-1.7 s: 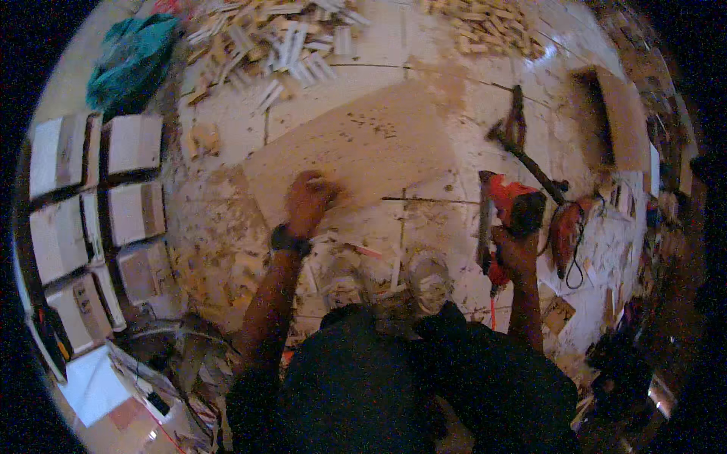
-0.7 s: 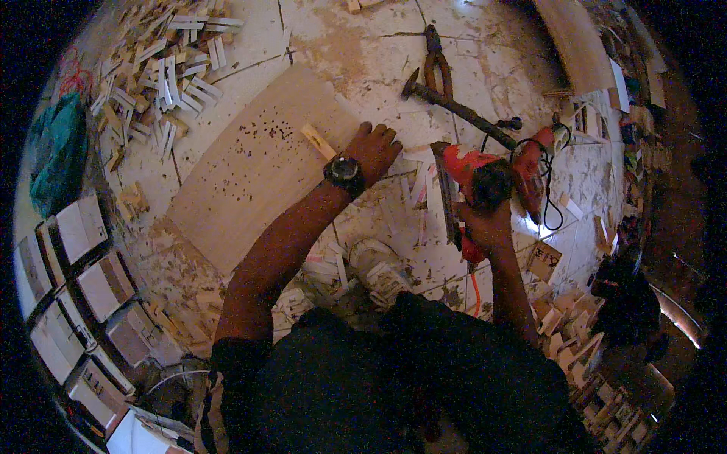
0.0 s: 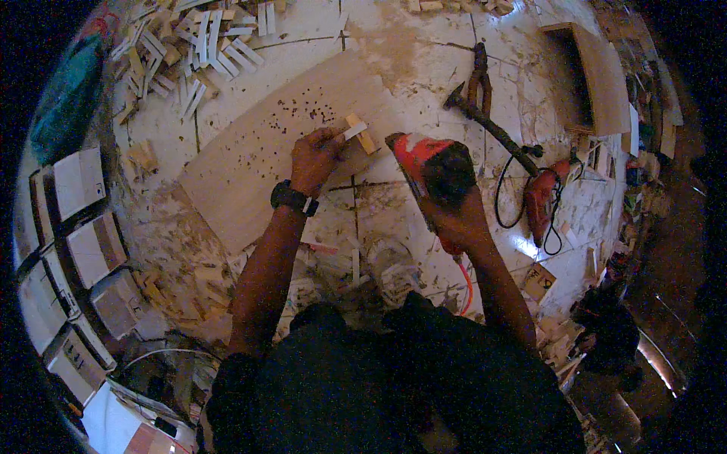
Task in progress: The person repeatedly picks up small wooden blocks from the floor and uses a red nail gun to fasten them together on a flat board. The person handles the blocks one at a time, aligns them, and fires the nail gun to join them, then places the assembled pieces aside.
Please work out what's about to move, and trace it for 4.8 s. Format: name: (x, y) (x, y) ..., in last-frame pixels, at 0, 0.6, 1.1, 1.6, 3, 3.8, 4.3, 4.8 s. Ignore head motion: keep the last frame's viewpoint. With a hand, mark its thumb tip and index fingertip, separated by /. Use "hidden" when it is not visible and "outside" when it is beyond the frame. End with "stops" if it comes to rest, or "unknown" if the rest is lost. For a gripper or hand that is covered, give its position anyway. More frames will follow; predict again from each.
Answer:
red nail gun: (434, 176) (405, 160) (397, 154) (406, 158) (487, 199) (428, 184) (409, 169) (405, 164)
thin white strip: hidden hidden hidden hidden (368, 155) (359, 142) stops
left hand: (342, 139)/(342, 136) (341, 141)/(343, 140) (342, 138)/(341, 138) (343, 134)/(339, 131) (367, 179)/(367, 167) (341, 150)/(324, 141) (345, 147)/(327, 140) (345, 144)/(332, 138)
right hand: (423, 200)/(428, 177) (392, 182)/(398, 165) (380, 177)/(388, 159) (399, 187)/(403, 163) (471, 219)/(479, 201) (417, 211)/(422, 184) (398, 196)/(405, 179) (397, 194)/(402, 173)

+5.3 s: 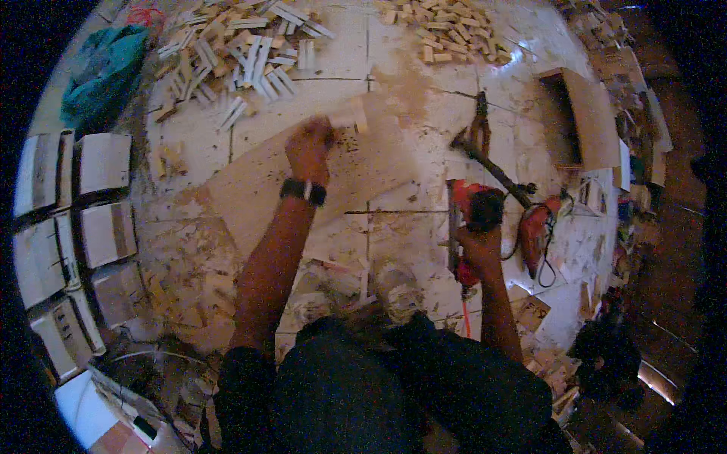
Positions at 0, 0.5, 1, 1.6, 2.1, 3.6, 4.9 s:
red nail gun: (474, 216) (479, 219) (477, 220) (481, 218) (493, 225) (423, 186) (478, 218)
small wooden block: hidden hidden hidden (289, 199) (374, 165) (378, 159) (378, 159)
left hand: (332, 128)/(327, 122) (209, 264)/(192, 258) (215, 311)/(205, 310) (292, 214)/(279, 205) (374, 170)/(356, 153) (358, 167)/(360, 164) (367, 153)/(365, 147)
right hand: (462, 218)/(462, 217) (464, 223)/(467, 223) (464, 232)/(469, 221) (468, 232)/(474, 214) (480, 240)/(487, 228) (412, 212)/(414, 196) (463, 230)/(472, 213)

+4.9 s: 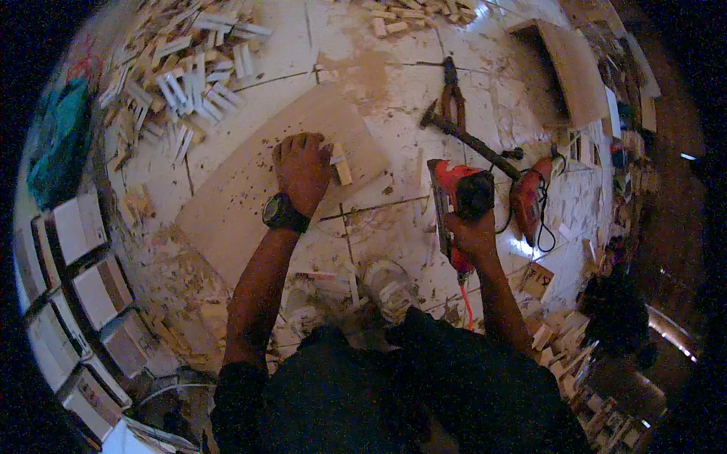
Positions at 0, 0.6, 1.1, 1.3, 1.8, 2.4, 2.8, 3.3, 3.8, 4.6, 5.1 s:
red nail gun: (461, 201) (475, 200) (454, 201) (435, 199) (386, 190) (375, 184) (449, 192) (465, 186) (464, 199) (457, 210) (463, 215)
small wooden block: (342, 163) (342, 163) (342, 163) (342, 163) (342, 163) (342, 163) (246, 106) hidden hidden hidden hidden
small wooden block: hidden hidden hidden hidden hidden hidden hidden hidden hidden (238, 202) (305, 166)
left hand: (330, 149)/(327, 143) (382, 118)/(380, 113) (323, 177)/(319, 169) (321, 183)/(310, 172) (317, 179)/(302, 165) (317, 173)/(302, 159) (261, 112)/(254, 103) (196, 316)/(185, 312) (185, 321)/(162, 324) (251, 211)/(231, 214) (351, 184)/(306, 159)
right hand: (447, 217)/(454, 195) (463, 214)/(473, 191) (442, 224)/(449, 201) (423, 223)/(428, 208) (376, 218)/(379, 201) (369, 211)/(372, 192) (433, 199)/(431, 191) (456, 204)/(461, 191) (450, 214)/(456, 202) (443, 228)/(450, 216) (447, 227)/(455, 211)

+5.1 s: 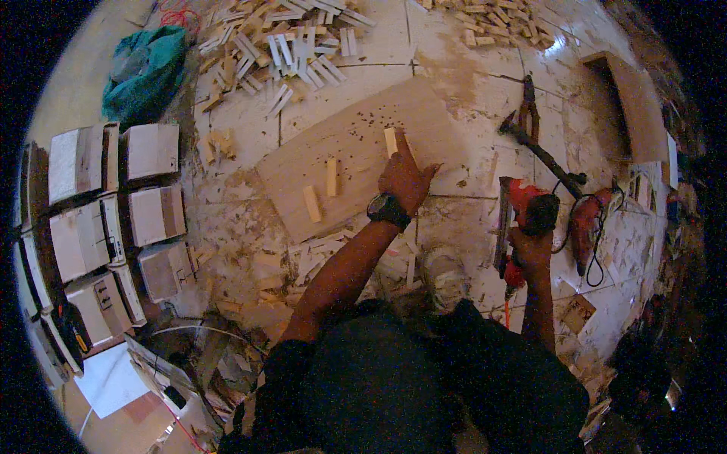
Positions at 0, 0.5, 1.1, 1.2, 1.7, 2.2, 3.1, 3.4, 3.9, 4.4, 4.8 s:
red nail gun: (526, 219) (525, 219) (525, 218) (526, 218) (544, 223) (548, 226) (491, 180) (476, 172) (472, 172) (488, 176) (514, 189)
small wooden block: (392, 143) (406, 157) (430, 151) (436, 150) (439, 144) stops
left hand: (430, 167)/(394, 137) (396, 165)/(377, 150) (430, 151)/(416, 134) (434, 149)/(419, 135) (484, 182)/(489, 171) (481, 209)/(477, 197) (414, 156)/(416, 149) (416, 154)/(418, 148) (414, 155)/(418, 150) (415, 150)/(414, 146) (417, 153)/(416, 144)
right hand: (510, 227)/(519, 214) (511, 225)/(520, 214) (512, 229)/(520, 214) (513, 231)/(523, 211) (536, 226)/(540, 213) (532, 235)/(542, 219) (479, 197)/(485, 189) (463, 191)/(469, 179) (457, 191)/(464, 175) (472, 194)/(478, 177) (498, 201)/(507, 185)

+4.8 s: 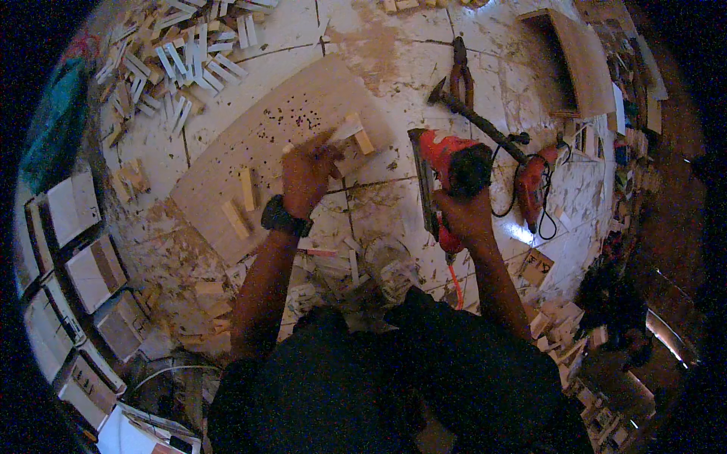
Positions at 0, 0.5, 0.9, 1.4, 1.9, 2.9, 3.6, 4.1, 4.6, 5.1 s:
red nail gun: (452, 174) (434, 180) (417, 174) (400, 168) (451, 172) (471, 185) (432, 176) (392, 176) (380, 168) (468, 176)
thin white strip: (337, 137) (350, 154) (347, 145) (345, 147) (346, 133) hidden hidden hidden hidden hidden
left hand: (337, 149)/(334, 138) (345, 164)/(331, 154) (339, 156)/(323, 143) (340, 158)/(321, 145) (330, 135)/(321, 136) (346, 238)/(351, 227) (317, 154)/(316, 147) (317, 157)/(318, 154) (318, 156)/(317, 151) (339, 169)/(342, 155)
right hand: (435, 190)/(444, 170) (422, 203)/(428, 185) (406, 201)/(412, 188) (390, 191)/(394, 171) (435, 186)/(440, 171) (456, 198)/(462, 179) (421, 204)/(425, 186) (382, 203)/(386, 184) (375, 199)/(376, 176) (452, 191)/(457, 181)

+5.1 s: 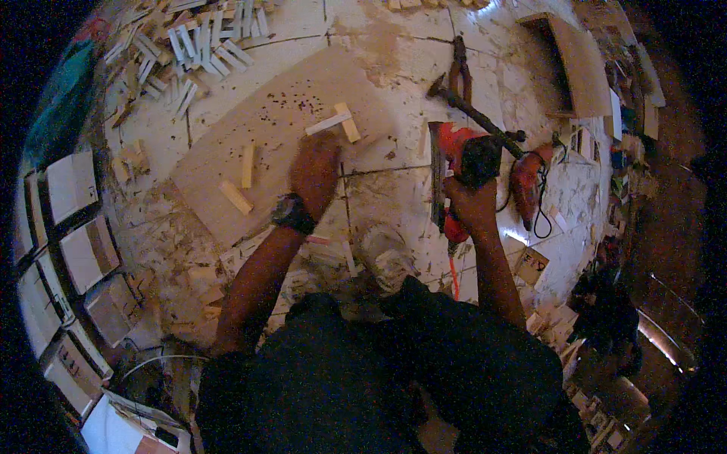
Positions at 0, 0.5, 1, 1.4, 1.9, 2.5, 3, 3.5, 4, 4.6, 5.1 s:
red nail gun: (465, 166) (497, 188) (465, 171) (422, 159) (413, 155) (403, 155) (392, 151) (438, 152) (474, 168) (475, 175) (467, 172)
small wooden block: (348, 121) (348, 121) (348, 121) (348, 121) (348, 121) (348, 121) (348, 121) (338, 103) hidden hidden hidden
small wooden block: (248, 165) (248, 165) (248, 165) (248, 165) (248, 165) (248, 165) (248, 165) (250, 152) (252, 141) (337, 125) (337, 125)
thin white strip: (327, 123) (327, 123) (327, 123) (327, 123) (327, 123) (333, 119) (333, 119) (319, 97) hidden hidden hidden
thin white strip: hidden hidden hidden (337, 137) (335, 140) (344, 128) (342, 130) (331, 108) hidden hidden hidden
left hand: (338, 157)/(342, 142) (393, 211)/(396, 204) (369, 194)/(369, 185) (329, 146)/(326, 142) (325, 147)/(321, 138) (329, 132)/(310, 121) (332, 132)/(311, 125) (316, 110)/(302, 103) (277, 156)/(261, 140) (334, 168)/(325, 150) (322, 218)/(316, 210)
right hand: (448, 180)/(453, 171) (477, 196)/(485, 184) (447, 189)/(453, 171) (408, 187)/(412, 168) (401, 178)/(407, 159) (390, 181)/(395, 164) (380, 177)/(383, 158) (417, 168)/(425, 150) (458, 181)/(466, 172) (458, 188)/(465, 176) (451, 187)/(457, 179)

